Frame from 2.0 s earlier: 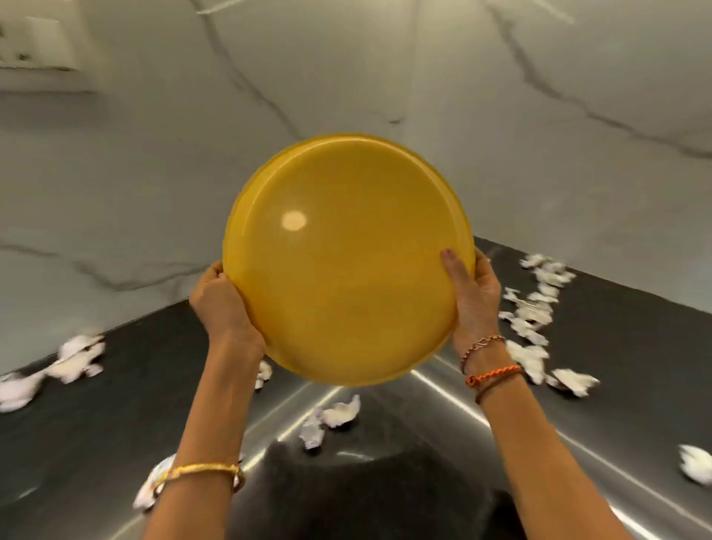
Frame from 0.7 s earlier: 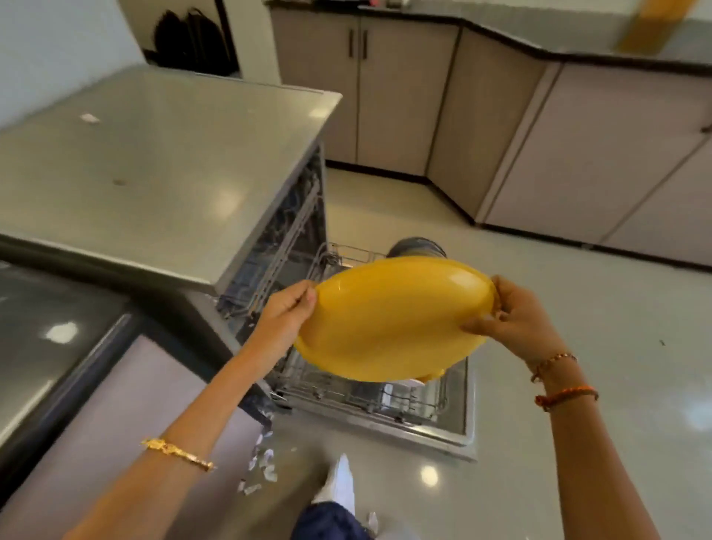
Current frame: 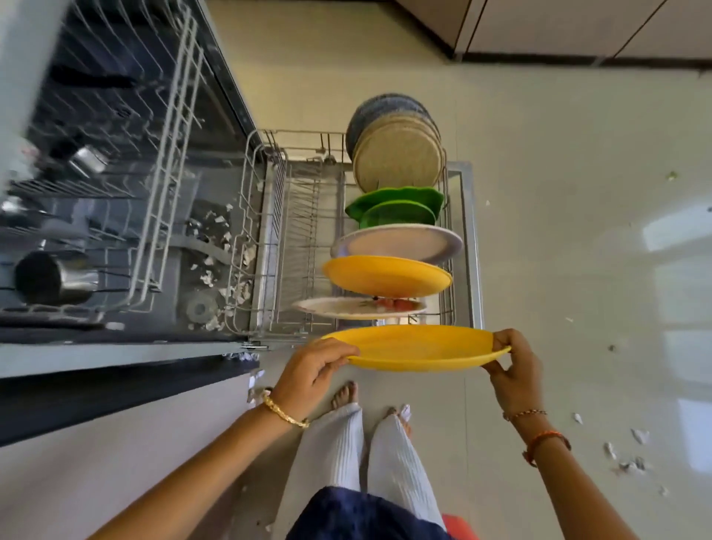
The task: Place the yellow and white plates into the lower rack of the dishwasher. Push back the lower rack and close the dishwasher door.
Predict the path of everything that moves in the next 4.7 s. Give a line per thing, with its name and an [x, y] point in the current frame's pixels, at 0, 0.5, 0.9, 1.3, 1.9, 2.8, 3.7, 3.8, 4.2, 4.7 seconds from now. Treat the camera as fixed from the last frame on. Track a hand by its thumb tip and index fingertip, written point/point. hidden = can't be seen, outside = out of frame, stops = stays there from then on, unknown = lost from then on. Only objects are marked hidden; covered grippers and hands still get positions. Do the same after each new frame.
large yellow plate: [414, 347] [406, 330] [405, 318] [391, 303] [397, 299] stops
white floral plate: [358, 306] [358, 306] [364, 290] [368, 270] stops
lower dishwasher rack: [334, 234] [334, 234] [334, 234] [334, 234] [334, 234] [334, 234] [334, 234] [334, 234] [358, 230] [341, 245]
left hand: [345, 355]/[366, 350] [345, 328]/[357, 323] [348, 310]/[354, 308] [336, 296]/[343, 290] [359, 296]/[335, 277] [397, 316]/[391, 274] [547, 155]/[515, 163] [520, 162]/[495, 183] [458, 182]/[463, 220] [440, 210]/[440, 237]
right hand: [480, 360]/[491, 347] [452, 341]/[459, 333] [445, 325]/[459, 312] [436, 313]/[445, 301] [444, 331]/[454, 291] [466, 336]/[474, 289] [656, 84]/[641, 83] [609, 89]/[596, 100] [478, 132]/[476, 136] [440, 202]/[434, 195]

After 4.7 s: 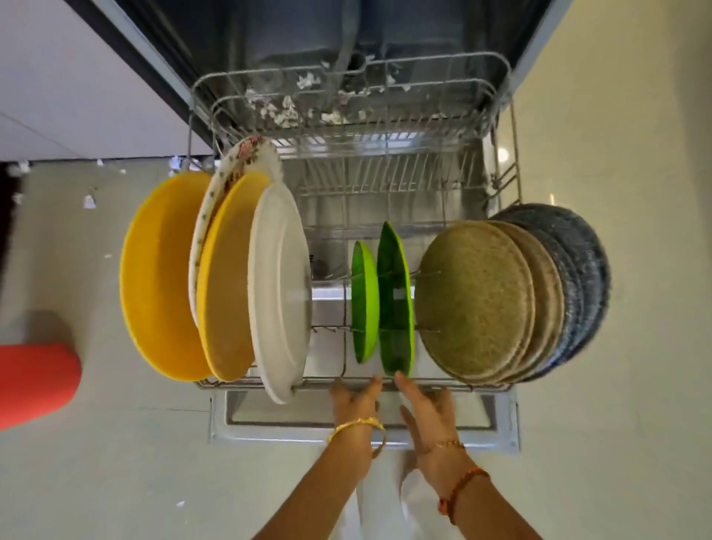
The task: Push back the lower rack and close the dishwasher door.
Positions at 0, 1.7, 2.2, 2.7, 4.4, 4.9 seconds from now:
lower dishwasher rack: [350, 234] hidden [344, 6] [353, 56] [353, 56] hidden
dishwasher door: [362, 323] [362, 323] [362, 323] [362, 323] [255, 32] outside

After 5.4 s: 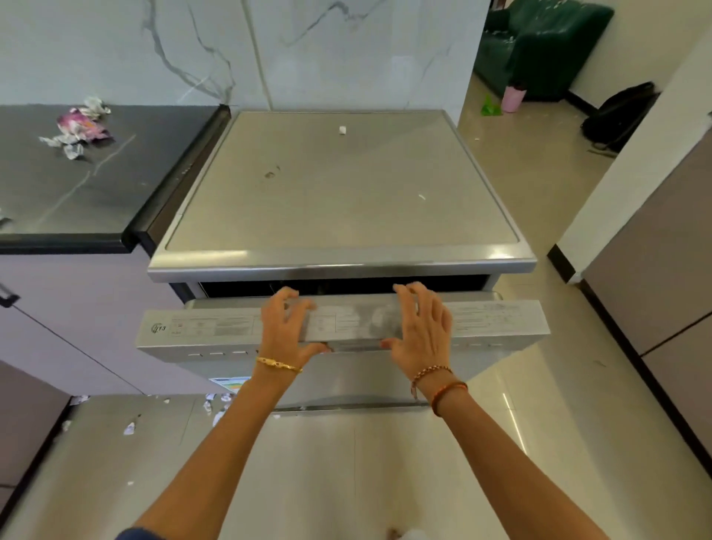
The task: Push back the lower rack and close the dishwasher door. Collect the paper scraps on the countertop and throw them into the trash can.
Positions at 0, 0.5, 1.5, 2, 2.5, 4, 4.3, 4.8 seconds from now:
dishwasher door: [345, 345] [349, 349] [349, 354] [349, 355] [345, 361] [345, 361] hidden hidden
left hand: [339, 343]/[311, 302] [328, 318]/[313, 253] [331, 280]/[305, 245] [330, 280]/[307, 244] [326, 284]/[307, 247] [25, 212]/[23, 204] outside outside
right hand: [375, 358]/[397, 293] [378, 295]/[371, 232] [380, 305]/[375, 248] [378, 297]/[374, 244] [374, 295]/[373, 246] [114, 171]/[115, 163] outside outside

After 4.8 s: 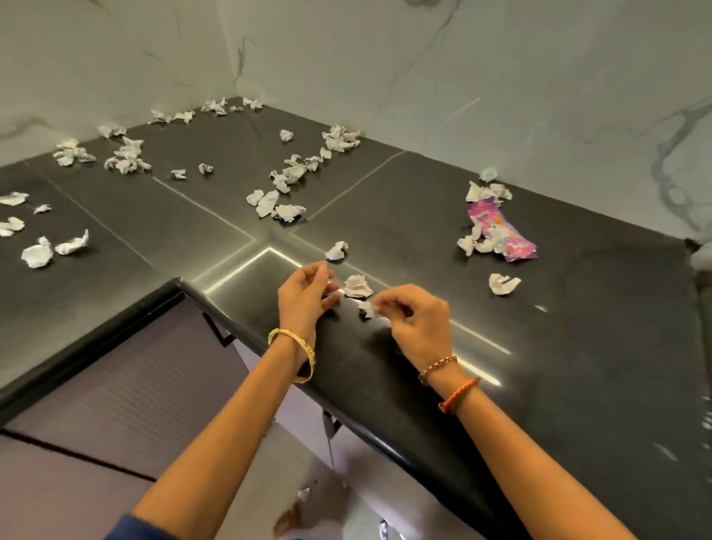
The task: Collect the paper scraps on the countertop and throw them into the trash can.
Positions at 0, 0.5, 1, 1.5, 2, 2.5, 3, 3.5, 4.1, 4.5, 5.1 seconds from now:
bunch of crumpled paper scraps: [360, 295] [311, 285] [303, 263] [311, 264] [309, 259] [326, 270] [345, 282] stops
left hand: [324, 267]/[329, 266] [306, 245]/[329, 255] [289, 229]/[304, 235] [304, 228]/[326, 238] [302, 228]/[313, 233] [375, 242]/[379, 246] [688, 226]/[682, 201] [655, 327]/[646, 265] [679, 337]/[654, 320] outside outside
right hand: [380, 305]/[372, 301] [319, 258]/[317, 249] [334, 285]/[345, 286] [326, 199]/[333, 223] [344, 220]/[334, 219] [448, 271]/[441, 259] outside outside outside outside outside

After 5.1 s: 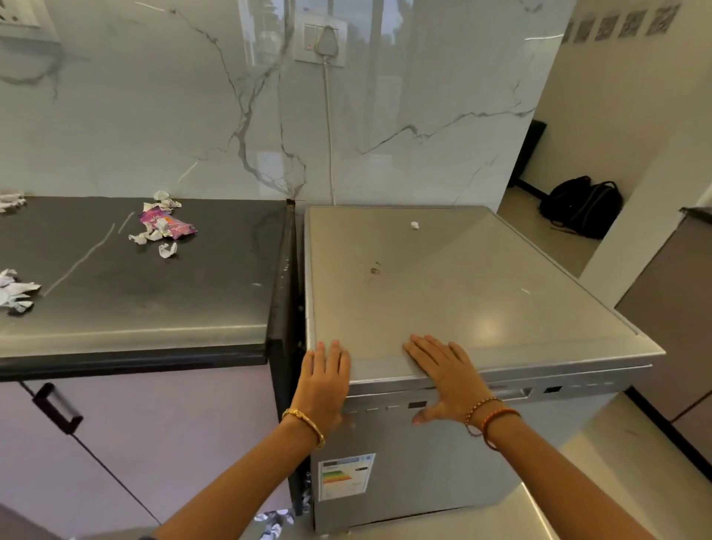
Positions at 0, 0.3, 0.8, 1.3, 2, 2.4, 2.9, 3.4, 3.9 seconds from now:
left hand: [343, 462]/[328, 376] [357, 449]/[340, 367] [351, 430]/[342, 363] [351, 428]/[341, 363] [345, 434]/[340, 366] [349, 439]/[342, 367] [357, 417]/[342, 352] [357, 464]/[333, 381] [310, 331]/[294, 365]
right hand: [410, 442]/[409, 347] [438, 462]/[412, 362] [433, 456]/[409, 359] [447, 431]/[416, 358] [447, 457]/[417, 364] [447, 417]/[421, 349] [426, 433]/[426, 348] [424, 423]/[429, 351] [364, 328]/[363, 330]

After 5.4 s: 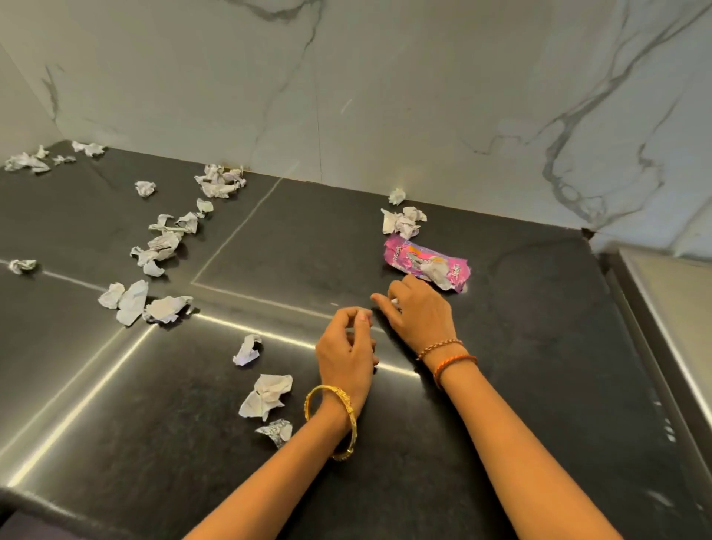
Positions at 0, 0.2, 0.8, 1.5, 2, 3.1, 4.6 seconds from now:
bunch of crumpled paper scraps: [266, 395] [266, 395] [239, 334] [273, 347] hidden [334, 294] [338, 259]
pink wrapper: [427, 264] [427, 264] [427, 264] [427, 264] [427, 264] [356, 275] [337, 246]
left hand: [361, 308]/[375, 314] [360, 308]/[372, 307] [225, 296]/[238, 299] [267, 312]/[279, 312] [363, 285]/[386, 285] [324, 260]/[360, 259] [328, 220]/[339, 211]
right hand: [375, 295]/[394, 308] [392, 273]/[401, 308] [300, 287]/[287, 286] [331, 344]/[353, 375] [346, 286]/[347, 288] [331, 297]/[328, 284] [341, 216]/[327, 215]

